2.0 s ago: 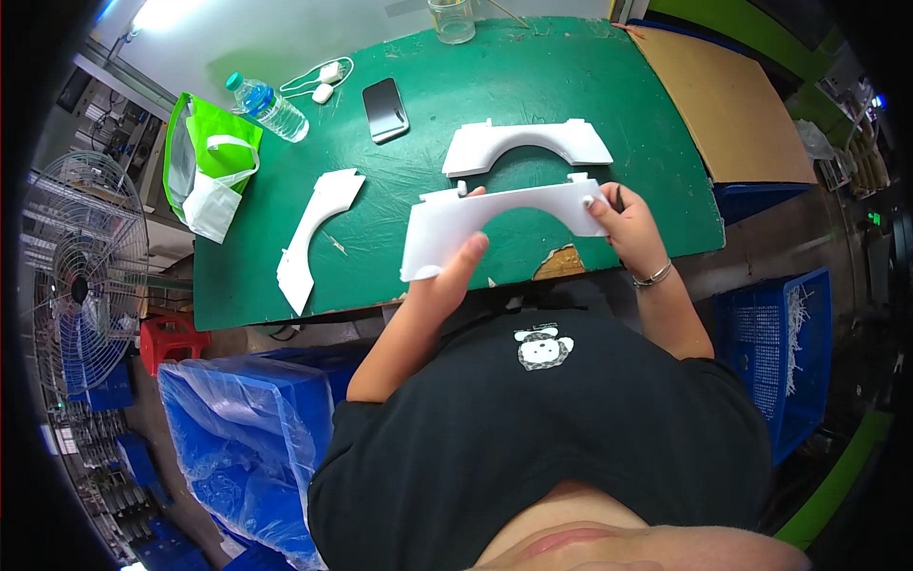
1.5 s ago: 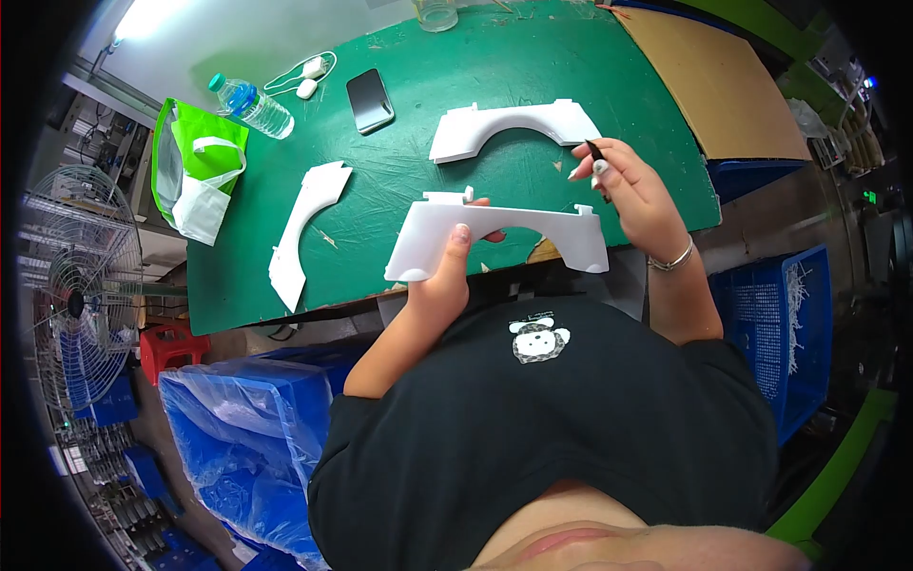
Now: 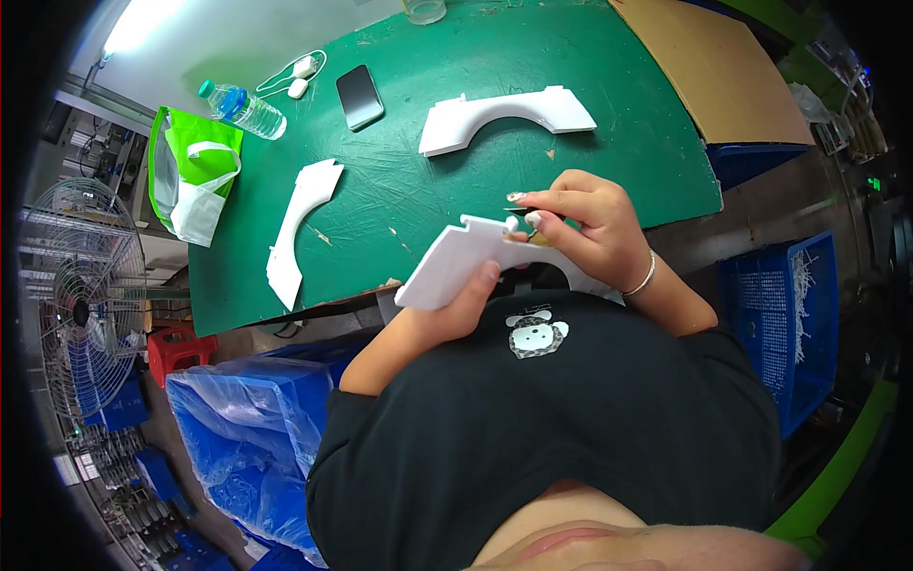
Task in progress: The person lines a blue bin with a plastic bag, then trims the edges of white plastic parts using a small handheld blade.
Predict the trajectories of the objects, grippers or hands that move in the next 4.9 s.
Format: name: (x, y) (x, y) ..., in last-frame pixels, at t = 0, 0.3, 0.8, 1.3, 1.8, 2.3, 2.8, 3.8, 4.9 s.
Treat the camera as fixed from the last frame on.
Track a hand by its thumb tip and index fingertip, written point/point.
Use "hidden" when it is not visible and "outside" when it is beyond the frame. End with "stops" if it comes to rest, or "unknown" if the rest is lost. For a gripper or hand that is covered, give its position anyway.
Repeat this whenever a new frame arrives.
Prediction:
white arched plastic part: (516, 253) (516, 257) (518, 269) (516, 266) (522, 277) (515, 260) (508, 249) (454, 239) (453, 260)
small black trimming blade: (531, 213) (542, 221) (541, 223) (541, 236) (536, 227) (543, 233) (529, 224) (566, 215) (575, 158)
left hand: (494, 263)/(516, 238) (493, 267)/(519, 244) (504, 284)/(530, 259) (497, 278)/(525, 255) (507, 294)/(541, 267) (497, 272)/(519, 251) (495, 262)/(514, 237) (427, 230)/(494, 191) (436, 270)/(467, 210)
right hand: (541, 220)/(522, 202) (551, 226)/(530, 213) (544, 228)/(524, 220) (550, 237)/(526, 235) (547, 226)/(532, 221) (559, 237)/(533, 217) (540, 231)/(524, 207) (553, 223)/(553, 205) (564, 166)/(551, 186)

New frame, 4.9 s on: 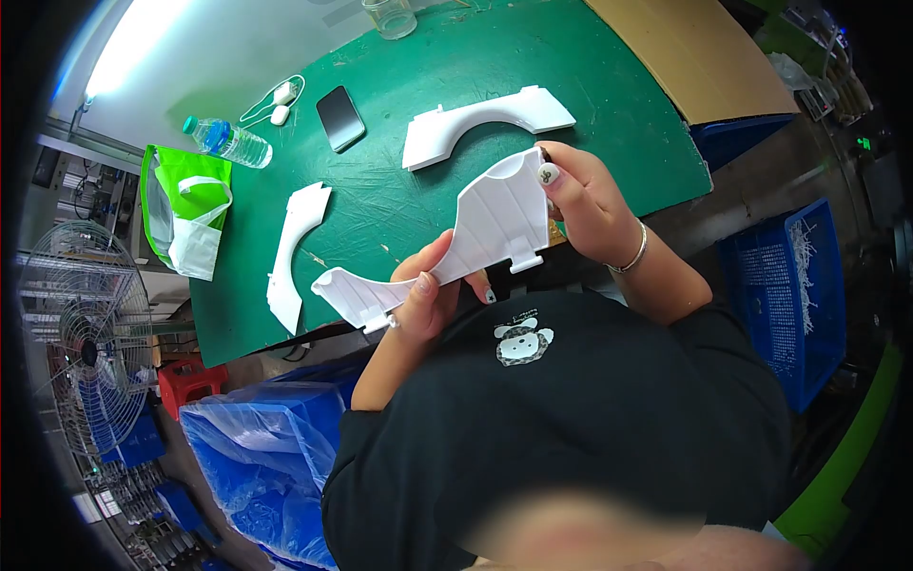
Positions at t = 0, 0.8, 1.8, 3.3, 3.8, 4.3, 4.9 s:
white arched plastic part: (439, 273) (460, 271) (424, 226) (455, 221) (466, 229) (395, 214) (351, 230)
small black trimming blade: (548, 158) (526, 183) (497, 165) (538, 157) (538, 171) (521, 187) (503, 204)
left hand: (424, 284)/(448, 222) (475, 268)/(490, 218) (416, 211)/(450, 233) (433, 244)/(437, 205) (440, 254)/(443, 213) (377, 224)/(388, 234) (334, 206)/(384, 191)
right hand: (537, 168)/(528, 189) (503, 195)/(530, 204) (472, 175)/(502, 184) (514, 169)/(550, 173) (519, 186)/(557, 186) (535, 183)/(574, 192) (476, 236)/(479, 234)

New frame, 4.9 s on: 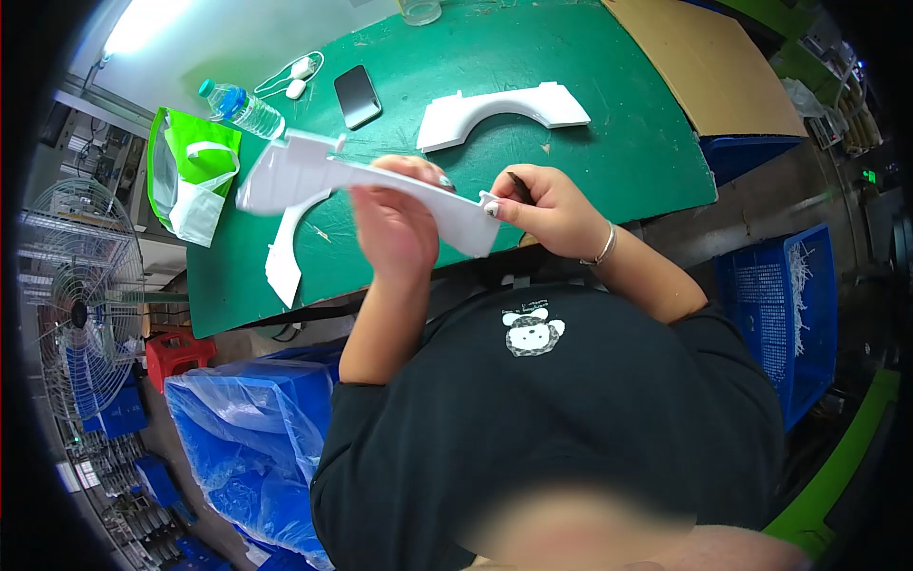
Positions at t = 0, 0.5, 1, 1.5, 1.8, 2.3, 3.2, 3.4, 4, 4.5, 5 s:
white arched plastic part: (382, 178) (441, 149) (492, 151) (414, 159) (405, 164) (327, 179) (291, 216) stops
white arched plastic part: (502, 101) (502, 101) (502, 101) (502, 101) (502, 101) (502, 101) (482, 164) (493, 183) (503, 222) (512, 239) (509, 236)
small black trimming blade: (519, 187) (500, 233) hidden hidden hidden (526, 122) (529, 170) (553, 161) (516, 202) (522, 178) (525, 208)
left hand: (354, 170)/(406, 160) (444, 181)/(456, 155) (479, 188)/(497, 166) (423, 171)/(441, 157) (441, 200)/(436, 208) (327, 199)/(316, 172) (457, 188)/(456, 164) (434, 183)/(456, 173) (475, 230)/(498, 213) (486, 247)/(504, 228) (483, 246)/(503, 224)
right hand: (490, 216)/(493, 214) (485, 263)/(492, 239) (490, 282)/(504, 265) (482, 241)/(492, 235) (501, 198)/(511, 200) (510, 144)/(517, 131) (529, 178)/(521, 152) (540, 172)/(531, 151) (526, 207)/(502, 185) (536, 182)/(522, 161) (535, 216)/(511, 195)

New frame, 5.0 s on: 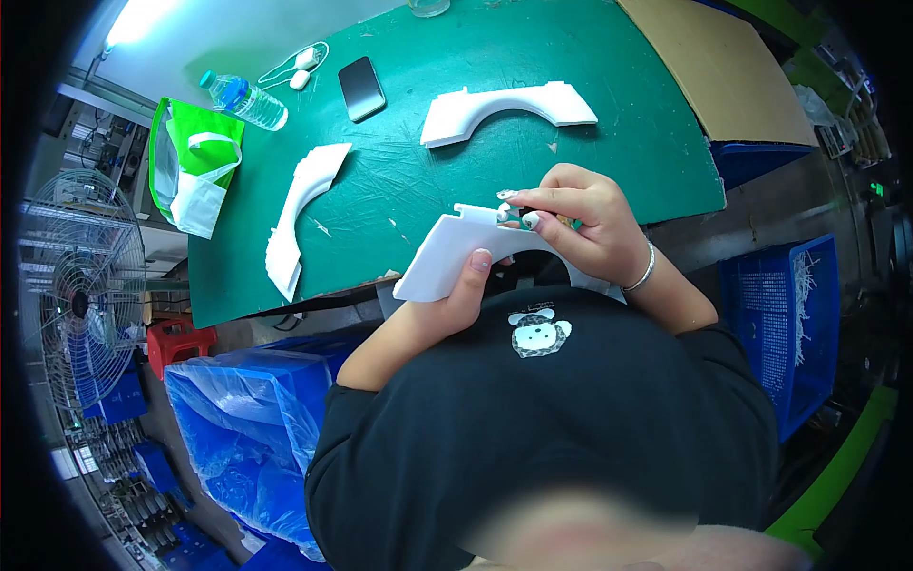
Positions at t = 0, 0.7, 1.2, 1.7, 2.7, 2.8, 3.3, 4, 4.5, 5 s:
white arched plastic part: (511, 240) (527, 262) (538, 267) (533, 276) (439, 232) (445, 239) (450, 248) (443, 250) (396, 241) (437, 253)
small black trimming blade: (528, 213) (543, 234) (551, 239) (560, 200) (574, 128) (571, 132) (553, 141) (566, 163) (681, 188) (690, 179)
left hand: (484, 251)/(505, 227) (497, 274)/(514, 251) (509, 283)/(533, 255) (513, 301)/(534, 271) (429, 219)/(448, 166) (432, 231)/(458, 169) (435, 246)/(462, 177) (430, 252)/(454, 186) (386, 234)/(410, 169) (432, 242)/(452, 184)
right hand: (538, 222)/(514, 199) (555, 240)/(530, 227) (563, 240)/(535, 241) (536, 238)/(519, 232) (580, 143)/(562, 142) (560, 145)/(548, 156) (545, 154)/(531, 173) (553, 172)/(551, 190) (663, 197)/(672, 197) (650, 177)/(653, 162)

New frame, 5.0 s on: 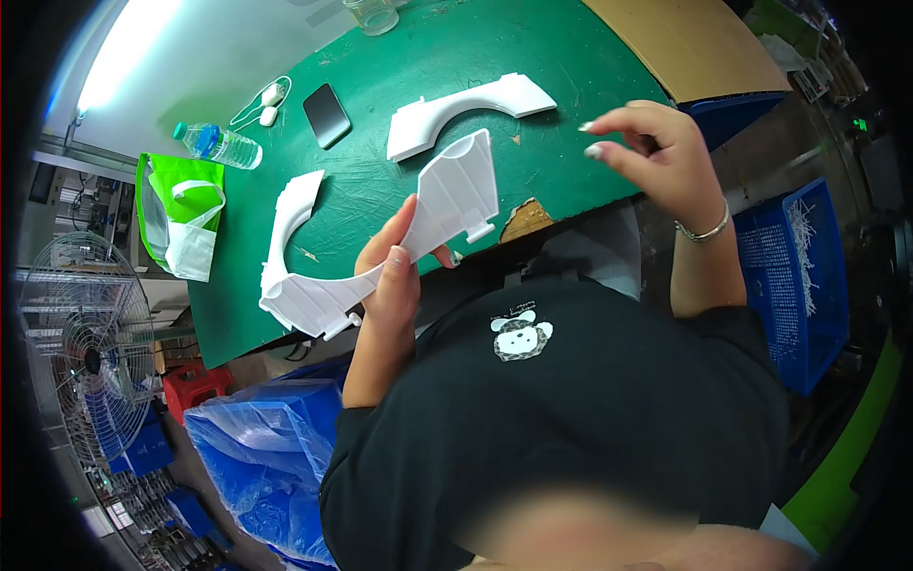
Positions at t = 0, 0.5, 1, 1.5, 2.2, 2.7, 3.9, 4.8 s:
white arched plastic part: (395, 261) (418, 274) (406, 253) (428, 248) (444, 270) (444, 281) (417, 208) (394, 199)
small black trimming blade: (645, 143) (564, 128) hidden hidden (488, 166) (484, 171) (475, 152) (514, 135)
left hand: (396, 252)/(409, 193) (439, 256)/(446, 200) (417, 242)/(432, 191) (444, 231)/(455, 180) (468, 237)/(465, 189) (466, 237)/(466, 194) (399, 209)/(432, 222) (393, 207)/(409, 189)
right hand: (601, 149)/(604, 133) (532, 158)/(537, 157) (776, 226)/(796, 199) (671, 127)/(653, 125) (469, 180)/(493, 186) (466, 183)/(499, 201) (444, 170)/(490, 168) (478, 152)/(514, 157)

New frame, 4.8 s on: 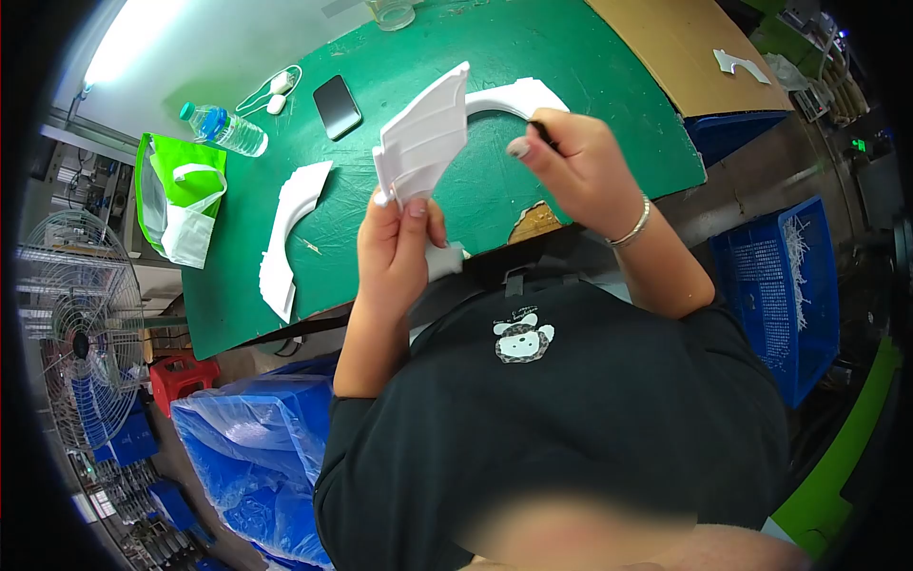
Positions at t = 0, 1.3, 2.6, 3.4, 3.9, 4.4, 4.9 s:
white arched plastic part: (417, 190) (373, 238) (442, 142) (492, 155) (408, 164) (284, 207) (280, 221)
white arched plastic part: (488, 98) (488, 98) (488, 98) (488, 98) (488, 98) (488, 98) (466, 99)
small black trimming blade: (544, 134) (561, 159) (496, 234) hidden hidden (507, 114) (527, 100)
left hand: (416, 197)/(432, 180) (351, 222)/(382, 237) (442, 179)/(454, 151) (479, 193)/(503, 174) (414, 198)/(407, 195) (301, 217)/(287, 197) (283, 228)/(265, 216)
right hand: (510, 147)/(539, 156) (538, 177)/(582, 180) (480, 269)/(493, 244) (495, 290)/(502, 291) (498, 184)/(500, 192) (498, 131)/(509, 117) (503, 95)/(493, 86)

